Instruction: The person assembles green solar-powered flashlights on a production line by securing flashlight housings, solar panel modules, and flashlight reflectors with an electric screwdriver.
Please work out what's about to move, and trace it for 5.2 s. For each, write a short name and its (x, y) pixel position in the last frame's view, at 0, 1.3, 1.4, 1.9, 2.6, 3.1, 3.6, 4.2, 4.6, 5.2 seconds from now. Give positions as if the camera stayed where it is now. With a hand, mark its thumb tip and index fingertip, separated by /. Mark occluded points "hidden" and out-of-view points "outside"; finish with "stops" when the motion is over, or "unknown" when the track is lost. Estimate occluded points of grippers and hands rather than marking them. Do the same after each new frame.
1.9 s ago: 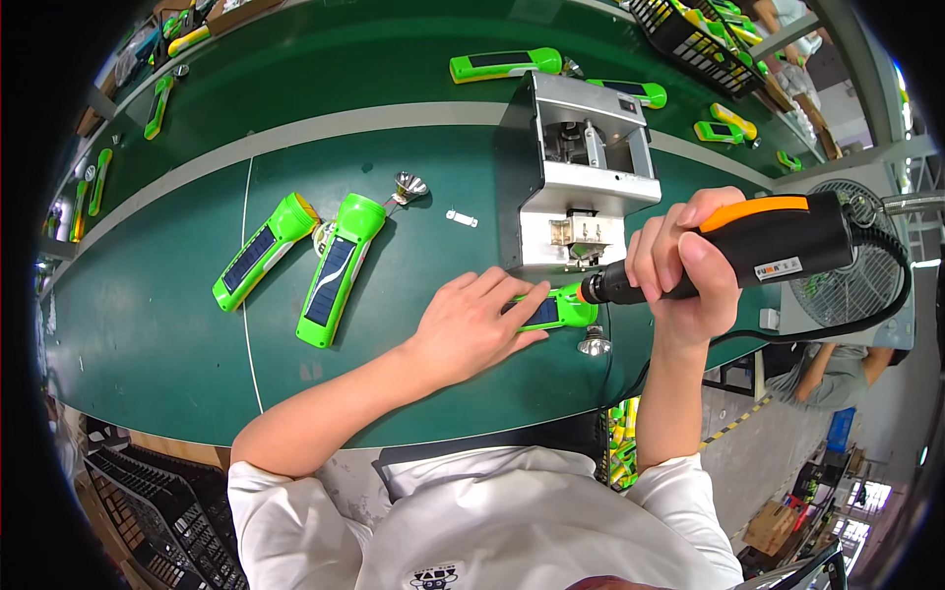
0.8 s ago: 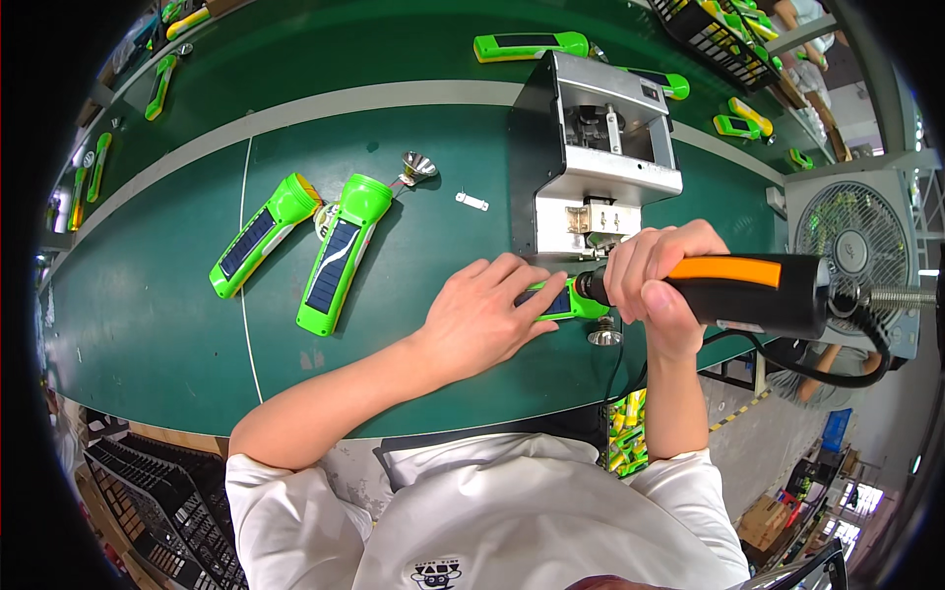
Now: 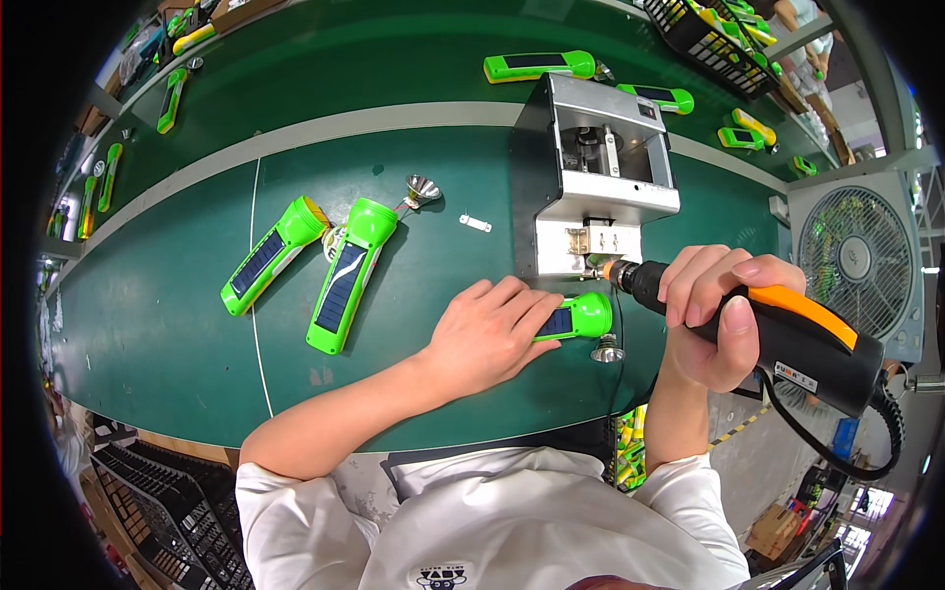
black and orange electric screwdriver: (746, 324) (751, 225) (744, 198) (743, 325) (731, 329) (727, 342) (722, 341) (707, 349) (699, 315) (766, 395)
green solar flashlight: (549, 319) (550, 319) (549, 318) (549, 320) (550, 319) (552, 318) (552, 318) (552, 319) (548, 319) (420, 354)
left hand: (550, 345)/(556, 301) (549, 346)/(555, 304) (549, 343)/(555, 301) (549, 342)/(554, 300) (549, 342)/(555, 300) (550, 342)/(556, 300) (548, 343)/(556, 301) (546, 343)/(555, 300) (521, 345)/(543, 299) (371, 380)/(366, 323)
right hand: (735, 311)/(754, 267) (718, 206)/(707, 166) (708, 174)/(689, 147) (709, 319)/(705, 278) (695, 326)/(695, 287) (674, 337)/(691, 303) (669, 330)/(681, 301) (613, 339)/(643, 321) (612, 322)/(628, 300) (748, 404)/(751, 360)

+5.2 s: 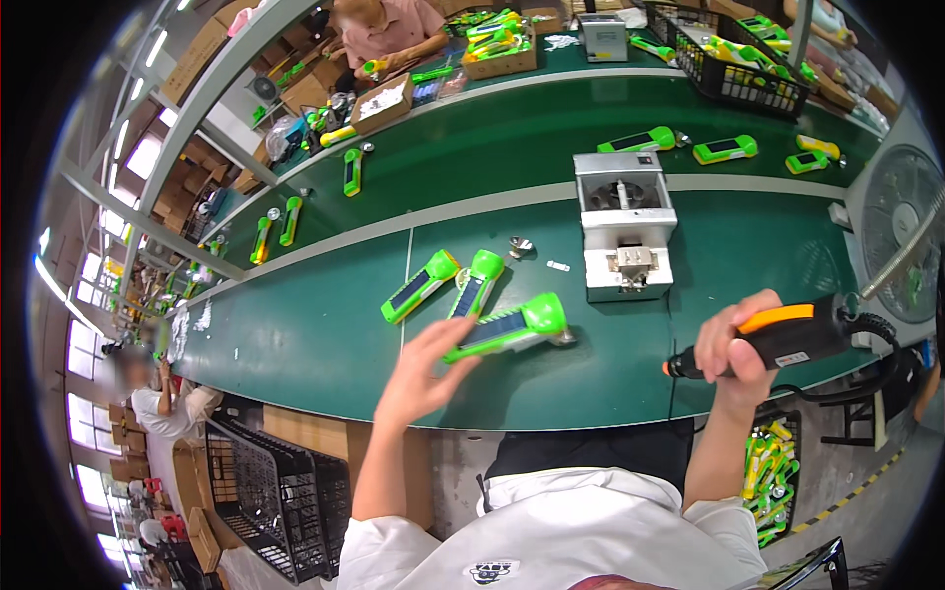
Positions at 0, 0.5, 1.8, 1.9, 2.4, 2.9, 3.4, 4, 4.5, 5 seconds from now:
black and orange electric screwdriver: (760, 342) (757, 310) (723, 256) (720, 256) (721, 253) (671, 187) (623, 253) (611, 257) (619, 276) (705, 254)
green solar flashlight: (505, 327) (494, 141) (507, 157) stops
green solar flashlight: (353, 171) (353, 171) (498, 325) (535, 342) (588, 332) (612, 323) (622, 325) (616, 325) (619, 325) (630, 322)
left hand: (478, 358)/(477, 315) (481, 175)/(479, 145) (452, 367)/(451, 323) (490, 380)/(494, 337) (549, 362)/(561, 324) (577, 351)/(580, 306) (594, 355)/(589, 305) (595, 352)/(587, 294) (595, 349)/(589, 293) (591, 351)/(592, 318)
right hand: (735, 346)/(741, 315) (743, 304)/(750, 285) (717, 247)/(719, 215) (705, 248)/(712, 215) (687, 244)/(699, 214) (636, 196)/(632, 183) (606, 259)/(606, 236) (581, 266)/(591, 253) (576, 292)/(590, 270) (703, 245)/(710, 217)

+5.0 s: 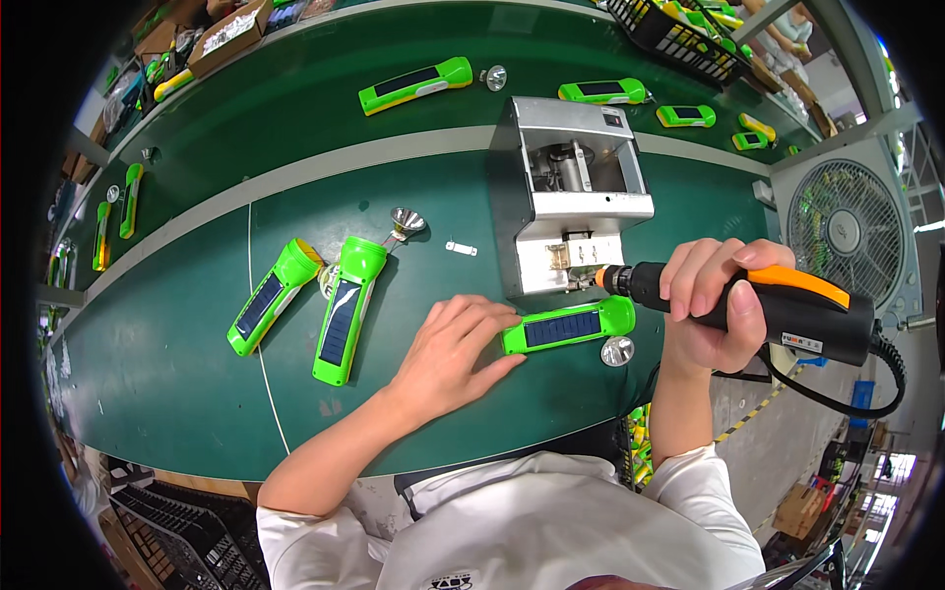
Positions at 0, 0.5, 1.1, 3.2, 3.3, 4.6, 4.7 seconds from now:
black and orange electric screwdriver: (741, 302) (720, 207) (659, 339) (762, 314) (756, 311) (705, 261) (703, 263)
green solar flashlight: (569, 324) (569, 326) (559, 323) (553, 326) (551, 326) (538, 338) (539, 337)
right hand: (743, 293)/(751, 252) (660, 211)/(656, 180) (616, 352)/(613, 312) (739, 306)/(749, 262) (734, 300)/(745, 255) (648, 274)/(641, 241) (642, 284)/(640, 252)

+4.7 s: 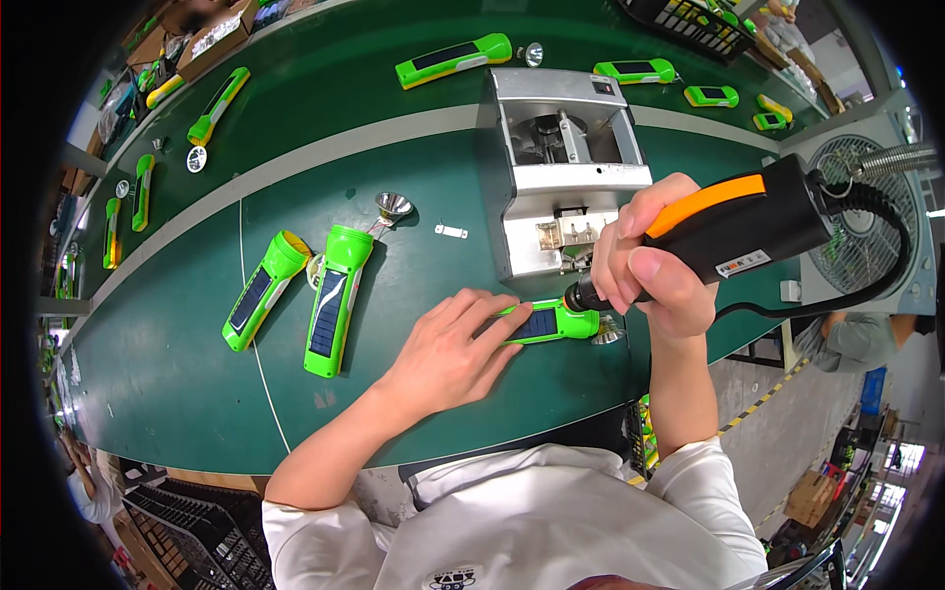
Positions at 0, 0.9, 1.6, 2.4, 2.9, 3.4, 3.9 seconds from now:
black and orange electric screwdriver: (706, 236) (685, 278) (745, 265) (715, 294) (686, 331) (654, 307) (753, 377)
green solar flashlight: (534, 322) (535, 322) (527, 318) (530, 313) (525, 312) (534, 322) (399, 341)
left hand: (512, 347)/(526, 310) (515, 349)/(529, 309) (506, 347)/(518, 306) (508, 343)/(527, 300) (506, 341)/(522, 300) (518, 344)/(530, 303) (380, 365)/(384, 315)
right hand: (636, 261)/(633, 226) (586, 297)/(596, 280) (678, 245)/(700, 197) (650, 292)/(668, 252) (598, 332)/(617, 307) (577, 314)/(597, 293) (701, 382)/(695, 325)

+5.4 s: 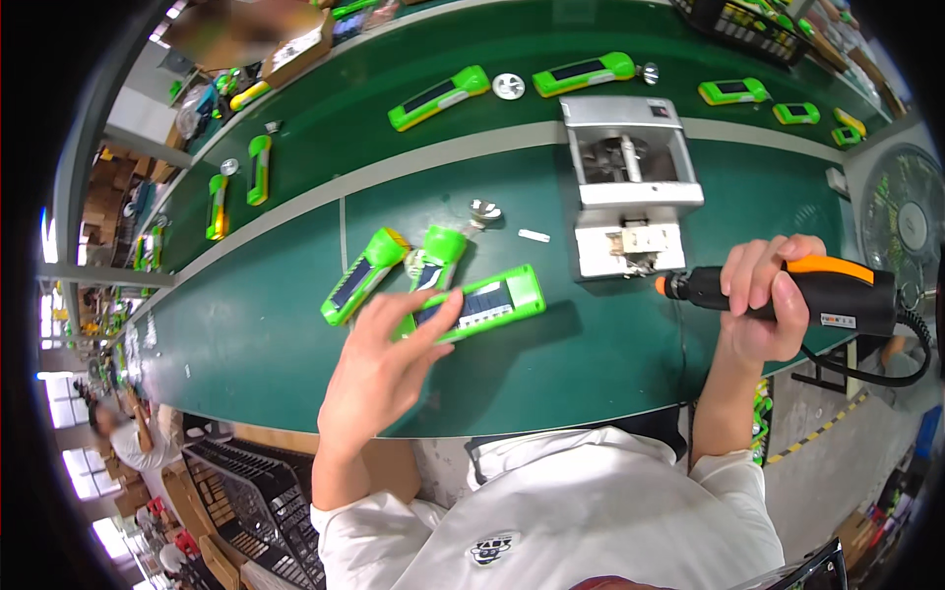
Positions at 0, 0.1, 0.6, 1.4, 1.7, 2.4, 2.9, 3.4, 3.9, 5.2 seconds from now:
black and orange electric screwdriver: (786, 292) (783, 293) (776, 290) (749, 247) (735, 276) (716, 312) (725, 338) (766, 298) (731, 178) hidden
green solar flashlight: (465, 308) (502, 341) (537, 345) (549, 338) (548, 337) (549, 338) (550, 340) (550, 338) (547, 327) (548, 329)
left hand: (435, 351)/(455, 298) (473, 379)/(498, 334) (573, 371)/(587, 320) (592, 356)/(602, 316) (591, 356)/(598, 321) (590, 355)/(597, 323) (592, 358)/(596, 325) (592, 356)/(598, 322) (591, 341)/(595, 302) (592, 341)/(596, 301)
right hand: (782, 286)/(789, 239) (787, 282)/(793, 235) (756, 266)/(772, 227) (697, 239)/(694, 204) (681, 275)/(685, 238) (636, 308)/(649, 293) (661, 341)/(672, 310) (746, 275)/(765, 238) (688, 165)/(671, 135) unknown

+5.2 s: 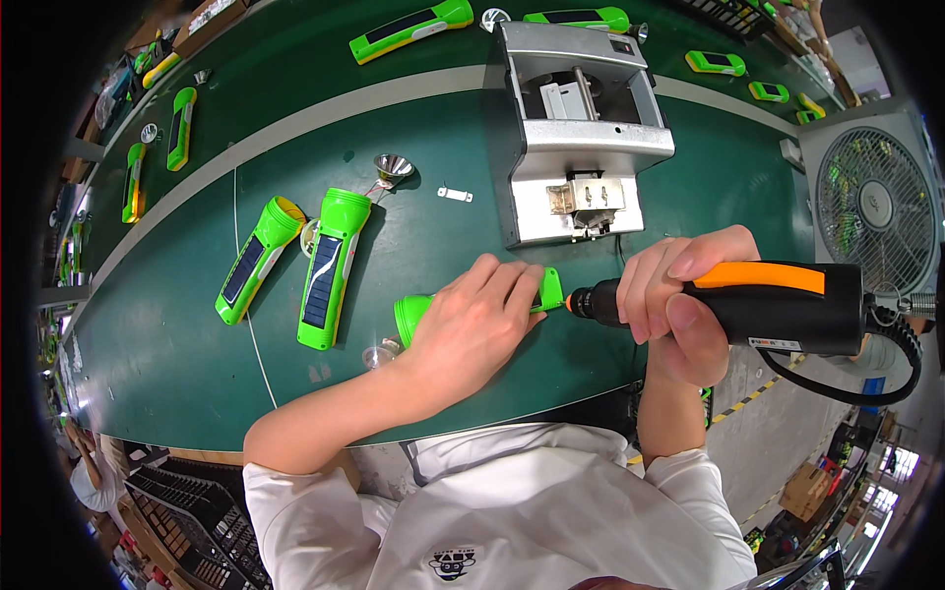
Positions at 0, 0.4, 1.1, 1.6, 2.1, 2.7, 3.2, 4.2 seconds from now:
black and orange electric screwdriver: hidden (711, 305) (697, 315) (778, 301) (757, 302) (764, 309) (754, 310) (781, 284)
green solar flashlight: (480, 305) (479, 305) (479, 302) (477, 305) (480, 303) (481, 304) (473, 306) (536, 292)
left hand: (533, 317)/(538, 270) (535, 319)/(537, 266) (534, 317)/(539, 263) (463, 343)/(466, 279) (511, 331)/(527, 295) (493, 344)/(517, 279) (442, 336)/(437, 289) (508, 320)/(505, 285)

